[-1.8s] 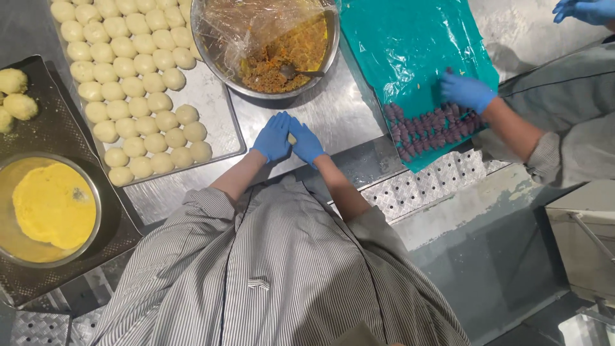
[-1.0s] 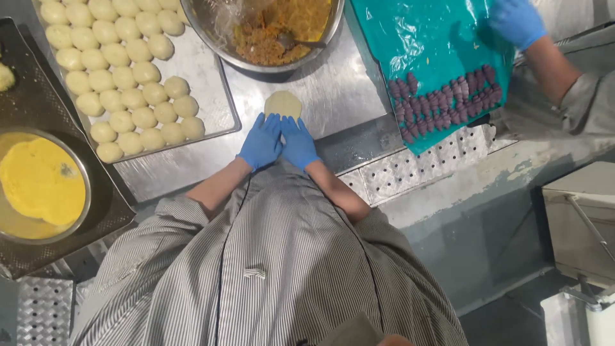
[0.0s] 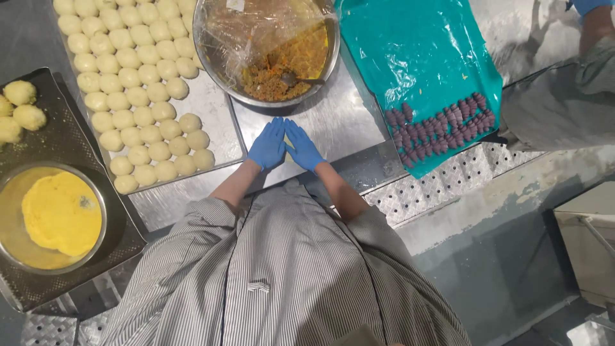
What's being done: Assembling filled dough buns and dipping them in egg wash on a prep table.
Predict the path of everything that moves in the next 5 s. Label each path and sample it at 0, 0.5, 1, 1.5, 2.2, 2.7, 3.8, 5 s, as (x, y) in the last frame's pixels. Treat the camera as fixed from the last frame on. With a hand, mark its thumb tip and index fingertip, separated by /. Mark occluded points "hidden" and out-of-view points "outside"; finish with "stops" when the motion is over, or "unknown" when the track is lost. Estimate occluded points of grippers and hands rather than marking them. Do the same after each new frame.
pale dough piece: (286, 141) (286, 138) (291, 141) (288, 155) (313, 119) (266, 143) (249, 131) (241, 109)
metal spoon: (300, 80) (300, 80) (300, 80) (300, 80) (300, 80) (300, 80) (288, 91) (283, 92)
left hand: (286, 142)/(282, 118) (286, 169)/(280, 147) (290, 127)/(287, 120) (280, 135)/(273, 123) (301, 130)/(313, 108) (258, 157)/(266, 140) (239, 141)/(246, 122) (222, 106)/(239, 91)
right hand: (286, 144)/(287, 121) (285, 170)/(291, 145) (284, 177)/(283, 155) (292, 153)/(296, 143) (319, 97)/(326, 97) (287, 103)/(297, 75) (295, 100)/(296, 99) (301, 91)/(297, 88)

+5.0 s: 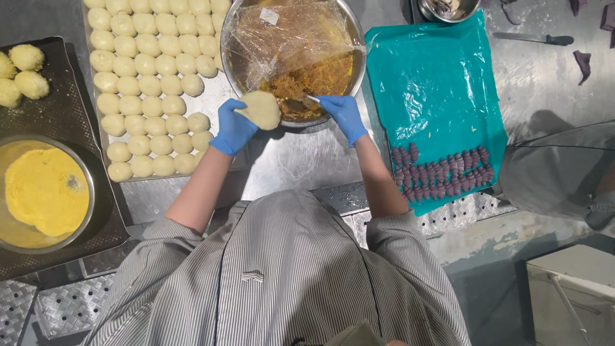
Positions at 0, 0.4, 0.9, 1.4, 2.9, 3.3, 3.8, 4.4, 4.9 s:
pale dough piece: (259, 110) (280, 87) (230, 97) (209, 105) (226, 102) (266, 82) (234, 86) (218, 99) (275, 79)
metal spoon: (306, 102) (292, 91) (297, 94) (284, 105) (300, 108) (280, 91) (281, 92) (297, 113) (289, 87)
left hand: (241, 103)/(261, 92) (256, 79)/(282, 68) (206, 98)/(226, 79) (184, 110)/(205, 88) (203, 101)/(223, 84) (246, 80)/(266, 65) (225, 86)/(231, 68) (201, 102)/(214, 85) (260, 76)/(272, 64)
right hand: (320, 104)/(317, 99) (309, 118)/(306, 102) (304, 100)/(303, 95) (296, 116)/(289, 114) (309, 112)/(305, 109) (297, 119)/(293, 102) (292, 102)/(290, 93) (311, 117)/(310, 114) (304, 114)/(301, 99)

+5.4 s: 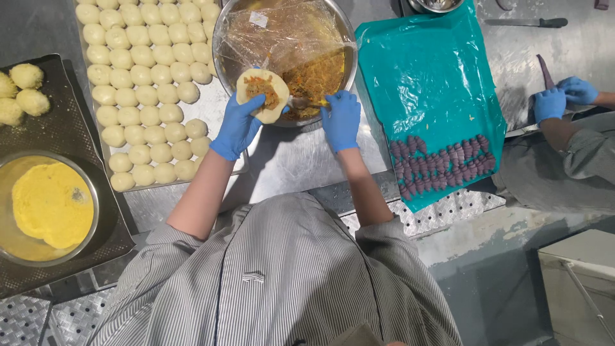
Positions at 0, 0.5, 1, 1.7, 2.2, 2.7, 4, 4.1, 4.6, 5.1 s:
pale dough piece: (262, 95) (287, 112) (314, 127) (316, 144) (310, 151) (316, 148) (341, 148) (340, 152) (353, 153) (333, 164)
left hand: (262, 97)/(260, 73) (287, 117)/(284, 90) (315, 124)/(317, 98) (314, 138)/(323, 109) (313, 138)/(322, 144) (311, 141)/(325, 141) (334, 151)/(343, 139) (336, 150)/(346, 141) (350, 153)/(357, 131) (340, 132)/(350, 147)
right hand: (321, 108)/(324, 101) (318, 129)/(322, 120) (330, 134)/(331, 120) (330, 145)/(333, 131) (323, 150)/(327, 135) (327, 154)/(327, 145) (345, 150)/(354, 134) (348, 151)/(355, 138) (348, 154)/(357, 142) (341, 161)/(343, 147)

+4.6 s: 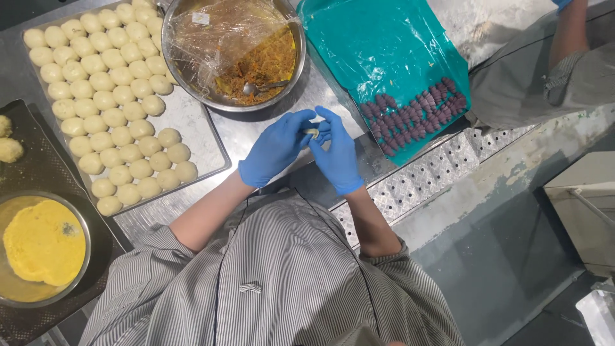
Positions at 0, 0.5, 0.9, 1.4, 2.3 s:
pale dough piece: (312, 135) (294, 149) (286, 151) (284, 131) (245, 110)
left hand: (308, 135)/(308, 112) (293, 117)/(308, 129) (290, 115)/(303, 128) (273, 106)/(291, 112) (239, 105)/(240, 87)
right hand: (310, 137)/(315, 123) (299, 145)/(296, 130) (294, 148)/(284, 133) (291, 140)/(280, 125) (259, 159)/(256, 126)

